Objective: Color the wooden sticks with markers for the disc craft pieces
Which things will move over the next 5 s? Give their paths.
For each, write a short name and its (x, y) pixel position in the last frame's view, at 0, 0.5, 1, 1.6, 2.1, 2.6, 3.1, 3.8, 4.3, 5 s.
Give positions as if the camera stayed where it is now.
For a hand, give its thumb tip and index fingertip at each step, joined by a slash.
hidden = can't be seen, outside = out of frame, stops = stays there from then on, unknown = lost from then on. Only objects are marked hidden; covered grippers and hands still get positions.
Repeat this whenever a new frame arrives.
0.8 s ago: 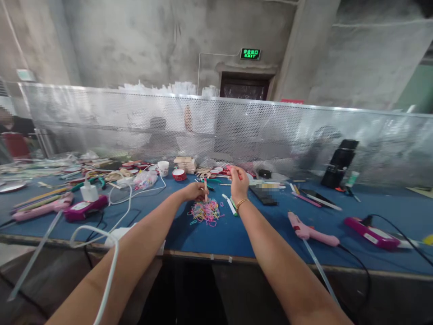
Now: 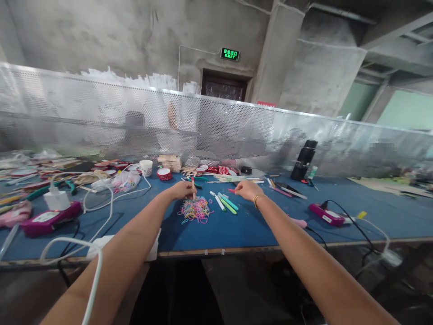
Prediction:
pinkish-red marker: (234, 190) (236, 201) (236, 199) (240, 202) stops
teal marker: (231, 203) (231, 203) (231, 203) (227, 201) (217, 178) (204, 171) (210, 178) (205, 186) stops
right hand: (236, 194)/(235, 193) (237, 202)/(236, 203) (232, 195)/(233, 195) (231, 203)/(234, 202) (217, 181)/(216, 177) (202, 172)/(203, 167) (210, 178)/(211, 175) (203, 185)/(201, 184) stops

